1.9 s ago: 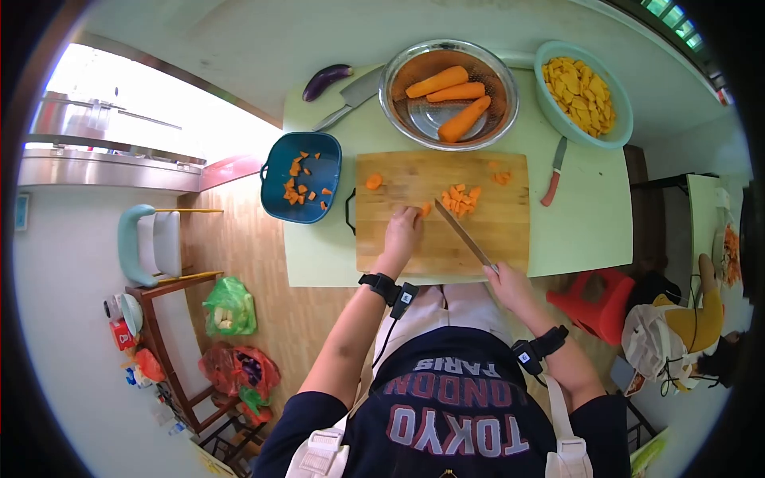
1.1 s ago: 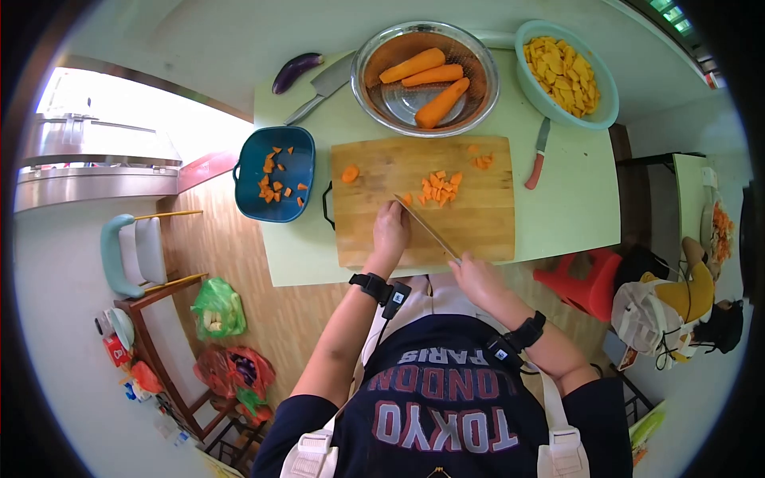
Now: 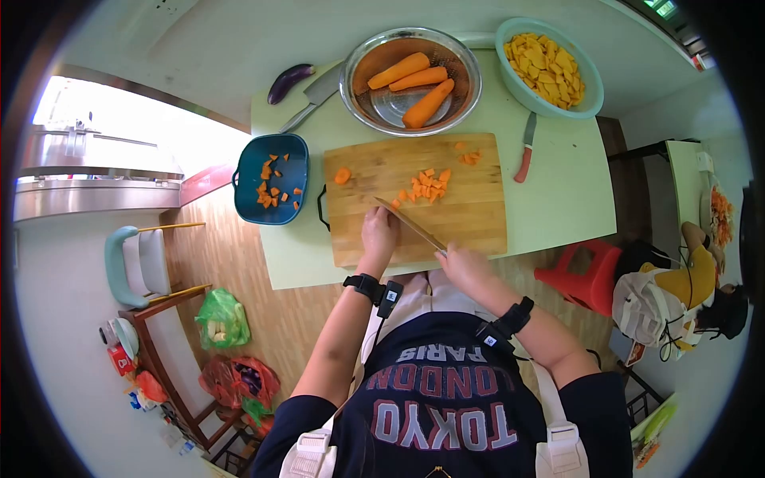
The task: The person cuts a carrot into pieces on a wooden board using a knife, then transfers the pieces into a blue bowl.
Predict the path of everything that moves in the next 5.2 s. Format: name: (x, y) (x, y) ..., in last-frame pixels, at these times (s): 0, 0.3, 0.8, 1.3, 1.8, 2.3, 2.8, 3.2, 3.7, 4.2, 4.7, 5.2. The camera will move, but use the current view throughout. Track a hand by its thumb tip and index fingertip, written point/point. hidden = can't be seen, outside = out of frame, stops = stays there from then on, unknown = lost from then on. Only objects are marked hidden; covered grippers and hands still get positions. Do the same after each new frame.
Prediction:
steel cleaver: (410, 223) (407, 221) (430, 204) (470, 203) (421, 195) (357, 167) (440, 193) (447, 196) (445, 206) (446, 207) (445, 207) (437, 214)
pile of diced carrot: (428, 185) (428, 185) (430, 185) (433, 183) (406, 176) (267, 174) (273, 187) stops
carrot chunk: (342, 176) (342, 176) (342, 176) (342, 176) (342, 176) (342, 176) (344, 179) (404, 199) (405, 201) (412, 204) stops
left hand: (391, 216)/(390, 210) (392, 215)/(390, 211) (396, 206)/(392, 203) (435, 191)/(415, 167) (411, 177)/(398, 160) (271, 175)/(266, 171) (348, 185)/(347, 178) (400, 192)/(400, 195) (400, 203)/(395, 198) (410, 208)/(407, 197) (404, 213)/(399, 205) (408, 206)/(403, 201)
right hand: (437, 255)/(453, 255) (434, 254)/(448, 255) (452, 240)/(462, 241) (483, 236)/(480, 248) (429, 226)/(432, 240) (384, 199)/(396, 213) (461, 234)/(470, 249) (468, 235)/(472, 245) (470, 243)/(474, 241) (470, 242)/(474, 239) (468, 243)/(472, 239) (465, 247)/(469, 244)

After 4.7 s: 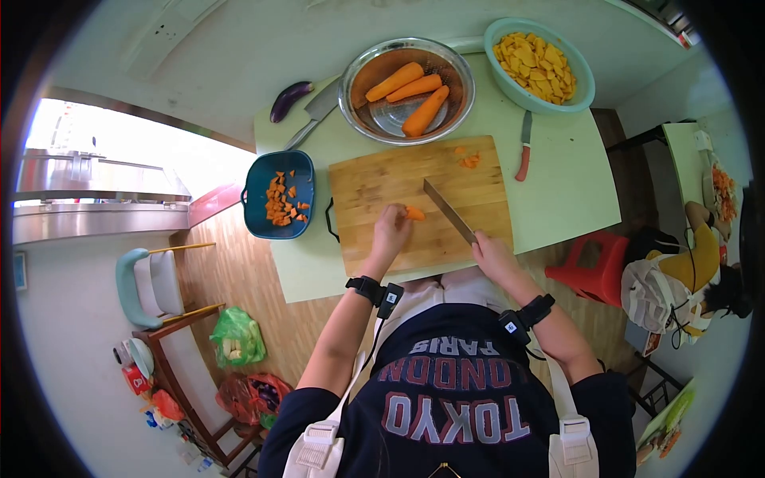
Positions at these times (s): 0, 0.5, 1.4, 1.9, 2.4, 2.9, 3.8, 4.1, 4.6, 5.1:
steel cleaver: (448, 210) (442, 218) (431, 214) (418, 205) (428, 214) (422, 210) (427, 215) (425, 215) (421, 214) (416, 215)
right hand: (474, 244)/(478, 240) (471, 248)/(475, 245) (474, 245)/(475, 239) (459, 229)/(460, 224) (472, 246)/(473, 237) (463, 239)/(464, 234) (472, 248)/(472, 239) (472, 248)/(472, 239) (465, 245)/(466, 239) (459, 244)/(462, 238)

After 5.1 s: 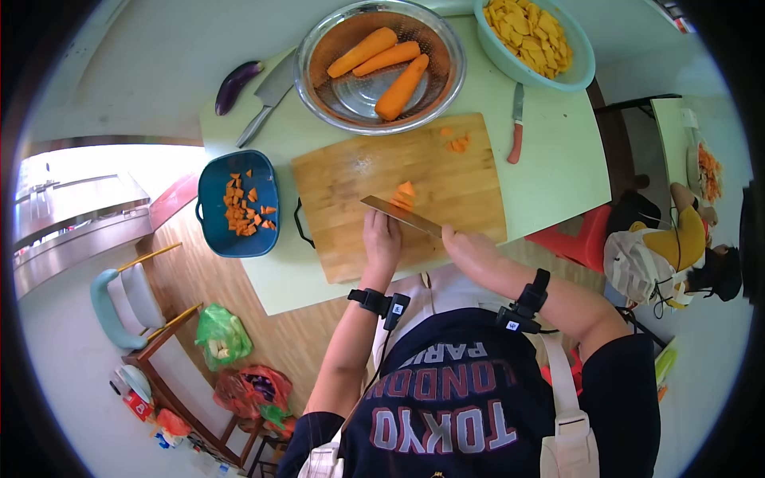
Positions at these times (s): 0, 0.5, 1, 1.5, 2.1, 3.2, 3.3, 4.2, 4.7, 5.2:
steel cleaver: (403, 216) (386, 206) (437, 194) (453, 196) (461, 205) (441, 210) (439, 210) (430, 200) (439, 199) (429, 205)
carrot chunk: (402, 200) (403, 197) (407, 195) (410, 200) (416, 181) (413, 186) (412, 186) (374, 213) (413, 185) (411, 185)
left hand: (390, 217)/(390, 212) (392, 214)/(391, 211) (400, 209)/(395, 199) (404, 212)/(405, 200) (411, 186)/(411, 180) (411, 195)/(411, 191) (410, 195)/(409, 191) (366, 206)/(363, 197) (408, 191)/(403, 186) (407, 199)/(407, 197)
right hand: (454, 246)/(457, 239) (435, 231)/(436, 221) (467, 225)/(475, 229) (480, 230)/(487, 235) (486, 240)/(492, 241) (473, 245)/(478, 243) (477, 247)/(480, 243) (464, 230)/(472, 229) (470, 235)/(476, 233) (470, 239)/(471, 234)

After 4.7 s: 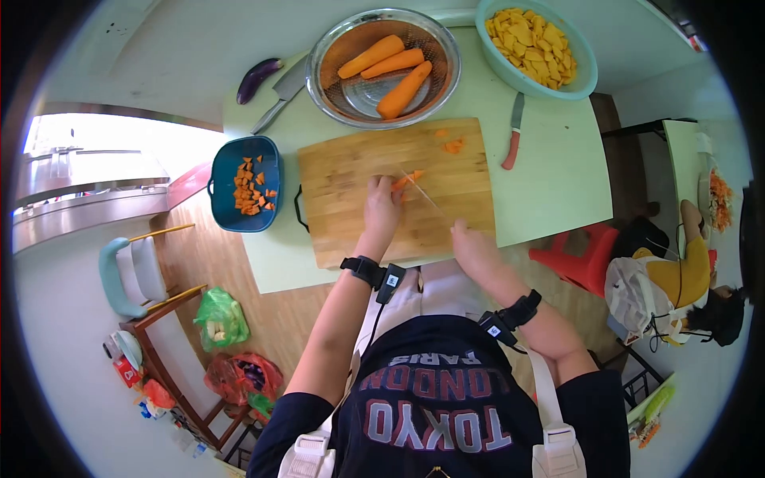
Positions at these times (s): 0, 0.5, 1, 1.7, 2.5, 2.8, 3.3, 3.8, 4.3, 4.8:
steel cleaver: (427, 196) (417, 201) (411, 184) (423, 198) (421, 192) (412, 196) (407, 191) (408, 192) (411, 215) (403, 215)
carrot chunk: (404, 182) (401, 180) (398, 182) (396, 180) (394, 176) (390, 178) (390, 178) (389, 200) stops
left hand: (398, 187)/(394, 181) (397, 194)/(396, 192) (399, 194)/(395, 192) (386, 190)/(386, 185) (386, 186)/(386, 178) (385, 186)/(384, 179) (384, 185)/(383, 179) (390, 207)/(383, 204) (369, 220)/(365, 215) (383, 212)/(383, 207)
right hand: (454, 234)/(461, 233) (454, 238)/(456, 234) (441, 212)/(449, 213) (453, 229)/(460, 229) (452, 226)/(462, 228) (452, 226)/(457, 223) (443, 216)/(454, 216) (443, 221)/(454, 221) (448, 241)/(458, 241) (452, 243)/(452, 236)

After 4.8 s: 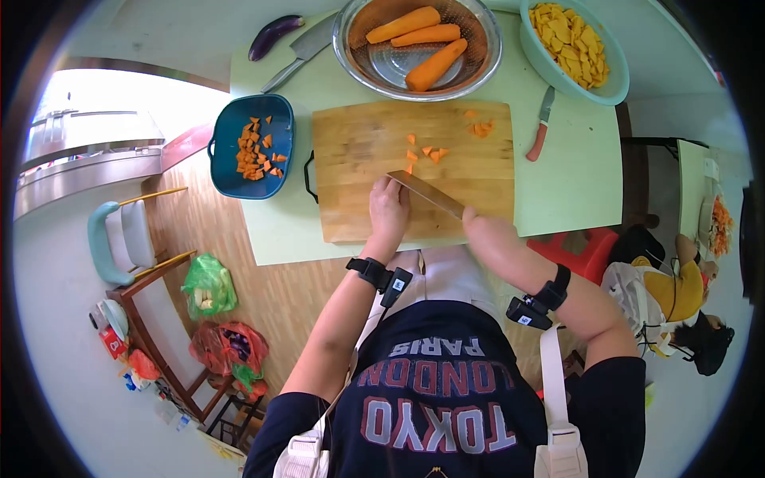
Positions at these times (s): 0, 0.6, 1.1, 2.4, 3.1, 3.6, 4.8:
steel cleaver: (427, 194) (424, 178) (424, 195) (438, 187) (416, 207) (414, 177) (264, 158)
carrot chunk: (405, 174) (405, 178) (404, 179) (388, 188) (398, 187) (400, 183) (246, 151)
left hand: (404, 188)/(404, 184) (403, 188)/(404, 185) (403, 191)/(404, 182) (385, 195)/(383, 188) (392, 193)/(392, 190) (401, 191)/(393, 180) (255, 162)/(240, 147)
right hand: (475, 229)/(476, 222) (457, 204)/(466, 201) (473, 228)/(476, 221) (468, 222)/(477, 223) (452, 241)/(455, 236) (442, 209)/(447, 209) (283, 179)/(294, 182)

